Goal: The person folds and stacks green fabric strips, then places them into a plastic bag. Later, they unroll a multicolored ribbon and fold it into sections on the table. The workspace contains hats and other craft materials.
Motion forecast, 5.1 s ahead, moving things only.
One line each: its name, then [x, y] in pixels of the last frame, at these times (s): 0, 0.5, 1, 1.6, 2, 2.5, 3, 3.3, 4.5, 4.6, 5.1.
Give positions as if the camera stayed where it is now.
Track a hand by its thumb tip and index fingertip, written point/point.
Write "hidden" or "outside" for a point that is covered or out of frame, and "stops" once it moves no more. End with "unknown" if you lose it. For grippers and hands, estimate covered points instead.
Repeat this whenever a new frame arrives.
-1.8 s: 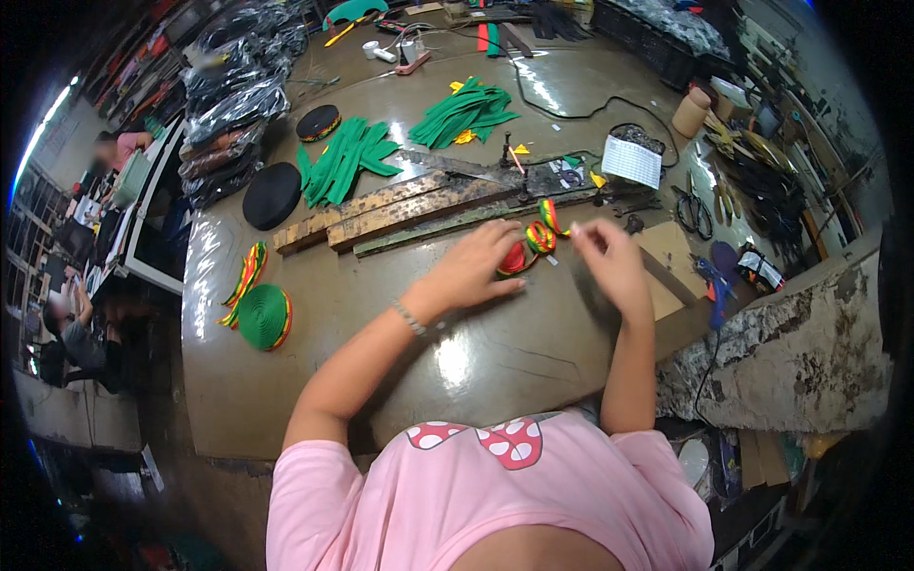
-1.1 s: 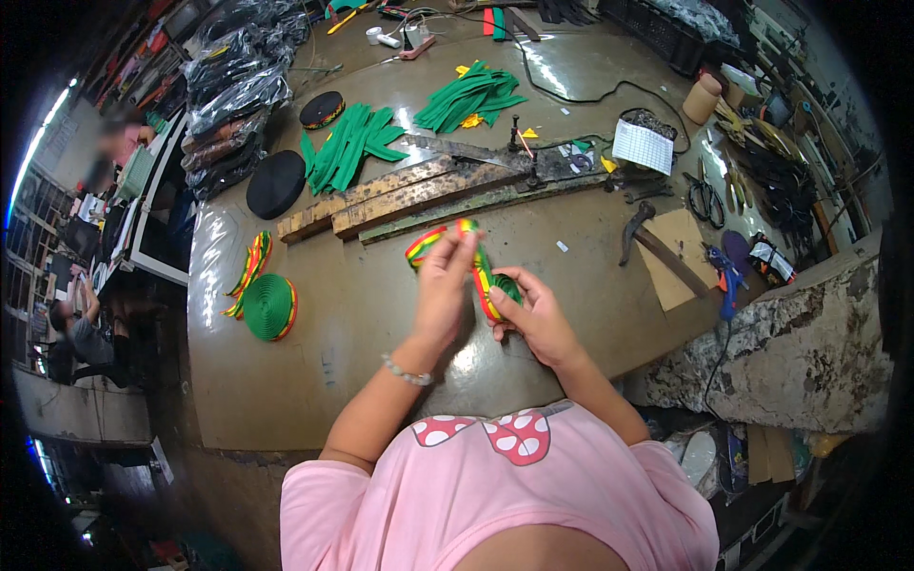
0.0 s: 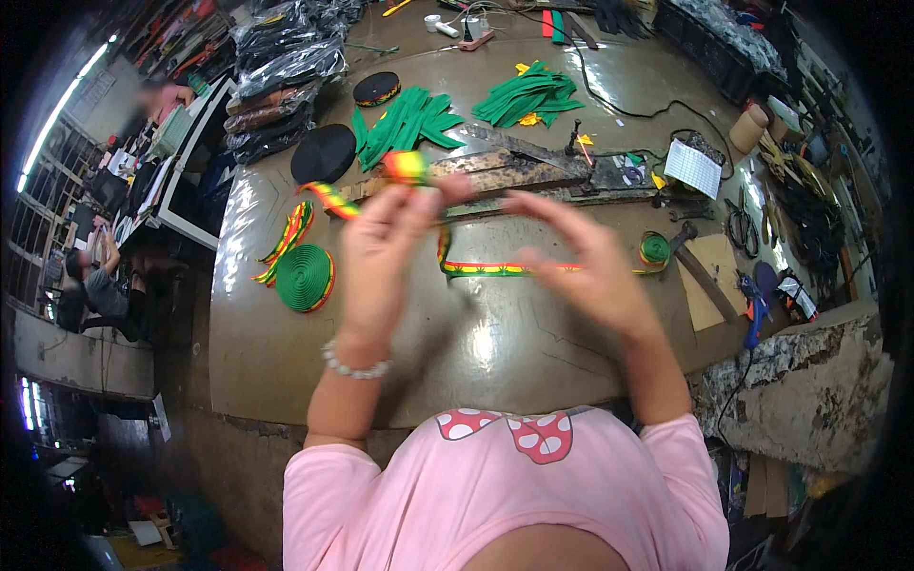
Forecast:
red, yellow and green ribbon with small roll: [464, 268] [543, 220] [569, 210] [556, 215] [559, 155] [567, 143] [571, 157] [642, 277] [626, 234] [626, 230] [625, 223]
left hand: [426, 200]/[443, 180] [366, 131]/[390, 124] [436, 140]/[458, 136] [542, 228]/[542, 213] [459, 112]/[465, 120] [494, 142]/[478, 149] [493, 140]/[468, 145] [496, 140]/[470, 145] [500, 139]/[466, 137] [501, 139]/[468, 136] [493, 142]/[471, 130]
right hand: [526, 248]/[524, 206] [638, 285]/[632, 289] [674, 266]/[686, 227] [557, 237]/[536, 273] [624, 196]/[613, 213] [603, 137]/[612, 152] [609, 174]/[619, 189] [617, 164]/[624, 176] [609, 180]/[619, 194] [618, 170]/[628, 185] [503, 137]/[514, 142]

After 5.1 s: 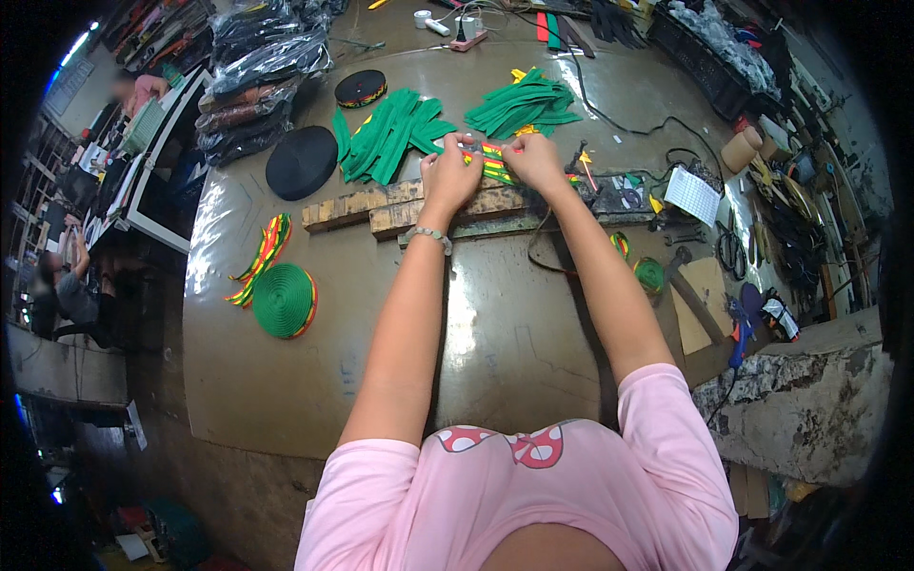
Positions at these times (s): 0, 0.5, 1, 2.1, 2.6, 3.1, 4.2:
red, yellow and green ribbon with small roll: [620, 246] [577, 158] [634, 276] [571, 176] [524, 143] [507, 150] [493, 148]
right hand: [498, 149]/[509, 155] [609, 157]/[625, 171] [625, 176]/[630, 187] [606, 188]/[612, 203] [534, 147]/[540, 151] [512, 153]/[525, 153] [503, 144]/[512, 151]

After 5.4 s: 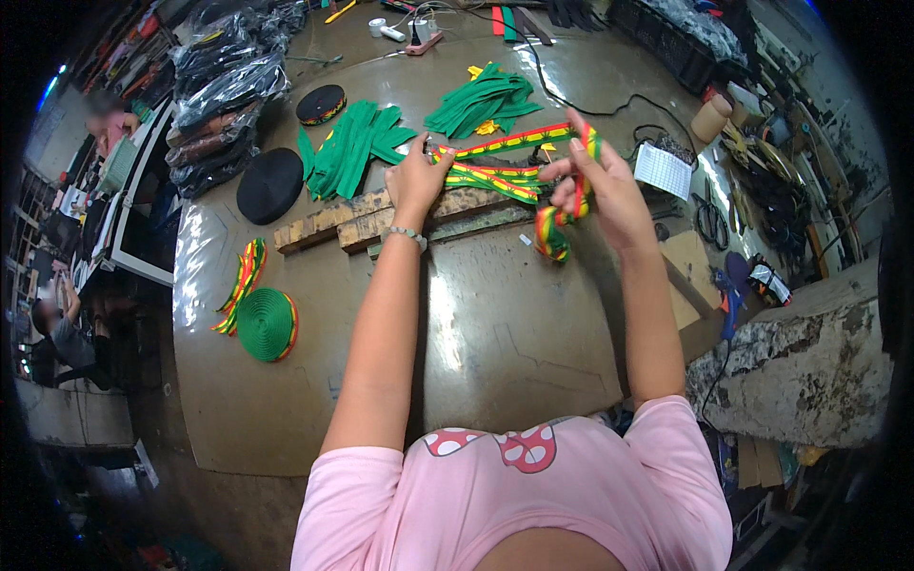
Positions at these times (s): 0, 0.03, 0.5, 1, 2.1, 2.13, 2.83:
red, yellow and green ribbon with small roll: [557, 133] [561, 134] [579, 164] [604, 249] [555, 117] [553, 119] [377, 257]
left hand: [453, 153]/[422, 136] [453, 153]/[422, 136] [452, 154]/[421, 136] [451, 155]/[423, 133] [164, 42]/[174, 26] [144, 51]/[153, 33] [118, 103]/[132, 77]
right hand: [576, 141]/[567, 123] [579, 146]/[576, 128] [603, 168]/[603, 159] [631, 190]/[631, 182] [672, 227]/[665, 222] [672, 224]/[666, 222] [706, 309]/[701, 230]

